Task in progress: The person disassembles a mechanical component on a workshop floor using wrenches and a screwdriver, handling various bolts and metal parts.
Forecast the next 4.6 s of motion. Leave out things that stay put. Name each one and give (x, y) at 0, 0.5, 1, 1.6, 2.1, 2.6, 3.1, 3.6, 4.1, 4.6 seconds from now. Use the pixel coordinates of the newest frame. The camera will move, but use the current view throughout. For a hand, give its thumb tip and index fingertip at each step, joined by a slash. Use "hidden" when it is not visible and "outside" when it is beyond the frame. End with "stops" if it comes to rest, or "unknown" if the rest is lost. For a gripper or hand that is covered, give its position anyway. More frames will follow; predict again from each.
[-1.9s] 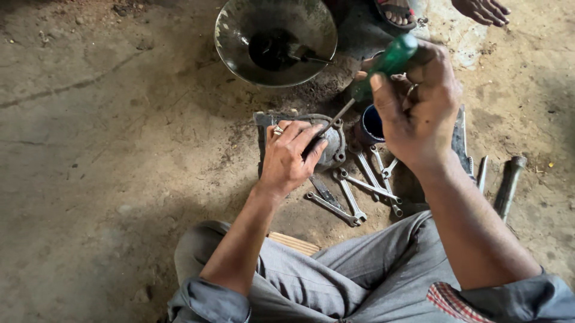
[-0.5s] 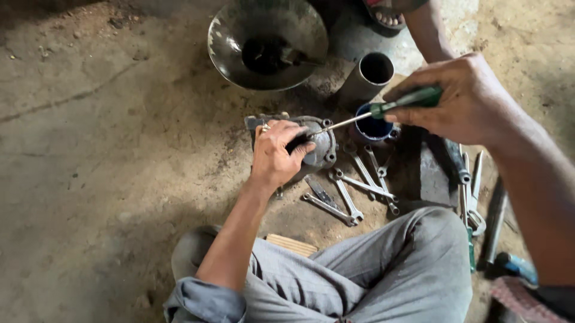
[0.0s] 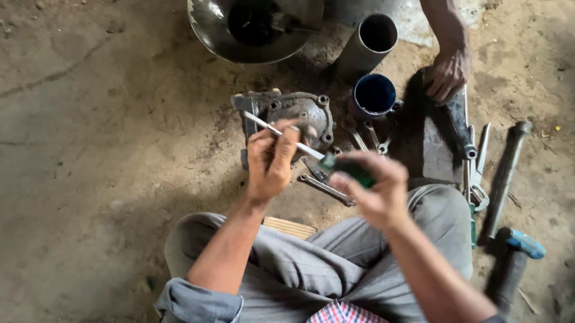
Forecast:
short green-handled screwdriver: (316, 156) (223, 137) (219, 138) (225, 150) (223, 102) (224, 103) (225, 107) (223, 104) hidden hidden
flat dark metal strip: (314, 170) (317, 170) (364, 157) (384, 123) (359, 107) (356, 109) (345, 112) (351, 112) (361, 105) (357, 104)
grey metal gearbox housing: (289, 124) (289, 124) (289, 124) (289, 124) (281, 138) (283, 138) (282, 138) (283, 136) stops
left hand: (294, 131)/(310, 128) (183, 100)/(205, 113) (180, 100)/(202, 102) (214, 100)/(226, 115) (253, 106)/(240, 105) (253, 106)/(243, 109) (251, 108)/(241, 109) (252, 106)/(241, 105) (252, 108)/(241, 106) (251, 103)/(239, 103)
right hand: (336, 178)/(339, 166) (317, 178)/(329, 172) (348, 157)/(365, 134) (372, 129)/(368, 123) (335, 117)/(337, 113) (331, 117)/(340, 120) (322, 119)/(334, 124) (327, 116)/(337, 122) (341, 113)/(347, 113) (337, 118)/(344, 113)

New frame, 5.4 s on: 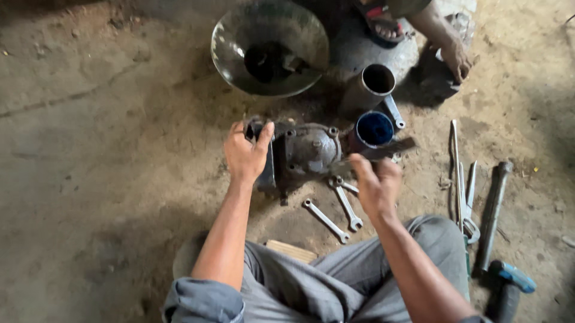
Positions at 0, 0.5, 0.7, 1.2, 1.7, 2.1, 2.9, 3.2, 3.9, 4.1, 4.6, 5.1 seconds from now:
short green-handled screwdriver: hidden hidden hidden hidden (405, 144) (382, 103) (344, 100) (347, 106) (349, 100) (344, 83) (335, 97) (327, 109)
flat dark metal strip: (373, 155) (374, 155) (350, 166) (341, 209) (334, 214) stops
left hand: (271, 126)/(258, 128) (270, 124)/(259, 125) (271, 124)/(258, 122) (230, 111)/(225, 93) (352, 172)/(341, 128) (324, 152)/(321, 138) (323, 152)/(318, 137) (324, 153)/(317, 138) (324, 151)/(318, 137) (322, 152)/(316, 138) (319, 155)/(319, 139) (320, 88)/(312, 91)
right hand: (352, 157)/(353, 166) (355, 155)/(353, 173) (335, 175)/(334, 184) (340, 215)/(348, 210) (502, 102)/(498, 95) (427, 31)/(425, 23) (363, 41)/(355, 38) (371, 48)/(363, 45) (374, 44)/(359, 39) (348, 69)/(332, 83) (322, 54)/(313, 81) (325, 92)/(322, 87)

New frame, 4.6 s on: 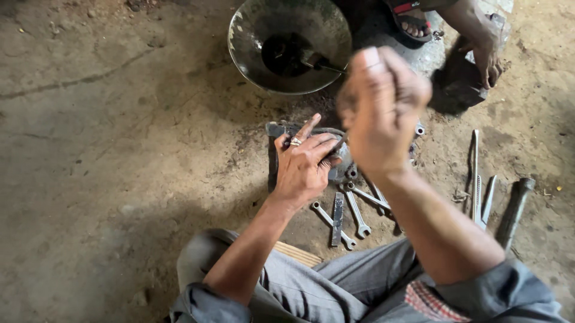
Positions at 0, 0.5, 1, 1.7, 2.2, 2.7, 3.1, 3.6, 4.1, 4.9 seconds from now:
short green-handled screwdriver: (365, 109) (354, 118) (358, 104) (390, 128) (388, 137) (385, 144) (390, 140) hidden hidden (390, 141)
large open-ended wrench: (381, 196) (381, 196) (381, 196) (397, 180) (390, 210) (347, 196) (358, 194) (384, 136) (312, 110) (361, 212)
left hand: (335, 161)/(337, 144) (351, 96)/(340, 98) (355, 54)/(355, 75) (405, 50)/(413, 67) (430, 29)/(425, 58) (426, 35)/(415, 72) (433, 35)/(408, 76) (450, 45)/(414, 93) (453, 61)/(425, 97) (446, 38)/(412, 84)
right hand: (361, 62)/(346, 90) (352, 99)/(350, 93) (391, 192)/(390, 190) (386, 178)/(388, 170) (384, 198)/(378, 197) (338, 178)/(332, 186) (359, 202)/(348, 183) (416, 114)/(414, 111) (326, 69)/(320, 66) (350, 232)/(343, 218)

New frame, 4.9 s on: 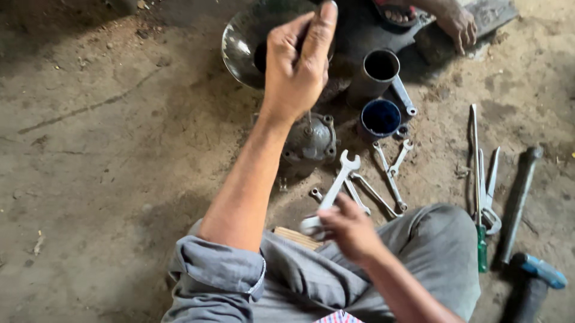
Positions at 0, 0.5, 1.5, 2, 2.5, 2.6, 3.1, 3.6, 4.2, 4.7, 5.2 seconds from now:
short green-handled screwdriver: (309, 115) (310, 113) hidden hidden (294, 50) (293, 53) (304, 71) (306, 66) (308, 70) (302, 73) (302, 68)
large open-ended wrench: (332, 193) (290, 169) (354, 130) (356, 140) (359, 149) (344, 180) (289, 173) (283, 173) (346, 163) (361, 191) (325, 198)
left hand: (326, 14)/(319, 61) (324, 9)/(317, 59) (337, 22)/(325, 70) (336, 29)/(338, 67) (323, 30)/(318, 41) (319, 19)/(319, 43) (321, 16)/(324, 57) (340, 56)/(316, 75) (333, 69)/(310, 77) (323, 75)/(321, 72) (315, 77)/(314, 86)
right hand: (325, 213)/(321, 202) (274, 190)/(271, 171) (416, 92)/(400, 102) (336, 46)/(334, 55) (363, 169)/(359, 159) (343, 200)/(338, 185) (268, 192)/(273, 182) (266, 187)/(266, 175) (352, 185)/(355, 185) (357, 209)/(355, 205) (319, 217)/(313, 211)

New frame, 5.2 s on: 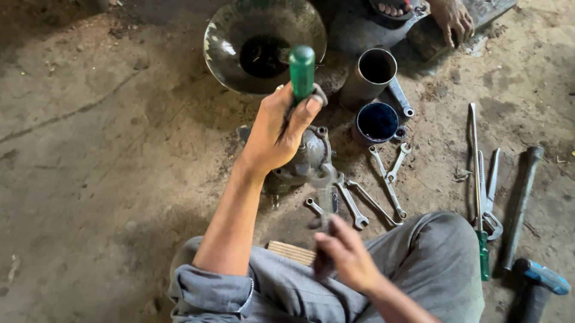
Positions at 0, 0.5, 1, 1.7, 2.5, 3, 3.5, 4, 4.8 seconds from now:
short green-handled screwdriver: (302, 88) (304, 93) (308, 95) (308, 93) (312, 88) (304, 99) (297, 109) (290, 118) (290, 118)
large open-ended wrench: (324, 215) (290, 200) (288, 203) (289, 203) (291, 203) (290, 200) (289, 201) (286, 200) (321, 196)
left hand: (316, 99)/(315, 106) (320, 107)/(313, 110) (322, 109)/(322, 93) (323, 107)/(320, 100) (322, 104)/(320, 98) (316, 104)/(306, 106) (302, 129)/(304, 119) (261, 152)/(226, 131) (262, 173)/(258, 149)
right hand: (319, 235)/(312, 228) (276, 206)/(275, 200) (275, 207)/(273, 201) (275, 211)/(273, 204) (277, 213)/(276, 204) (275, 208)/(274, 201) (276, 209)/(275, 200) (273, 206)/(272, 200) (328, 213)/(329, 185)

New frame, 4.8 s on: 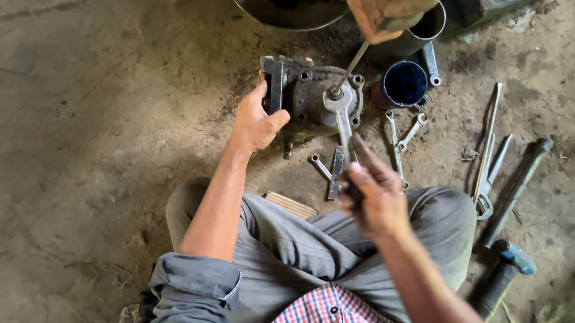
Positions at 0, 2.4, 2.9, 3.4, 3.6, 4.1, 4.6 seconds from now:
large open-ended wrench: (348, 148) hidden (413, 137) (355, 146) (333, 157) (313, 148) (302, 139)
grey metal gearbox housing: (314, 99) (309, 81) (313, 93) (318, 89) stops
left hand: (284, 113)/(281, 84) (284, 105)/(263, 55) (303, 86)/(286, 32) (324, 98)/(317, 58) (322, 97)/(323, 65) (320, 94)/(330, 70) (320, 99)/(330, 72)

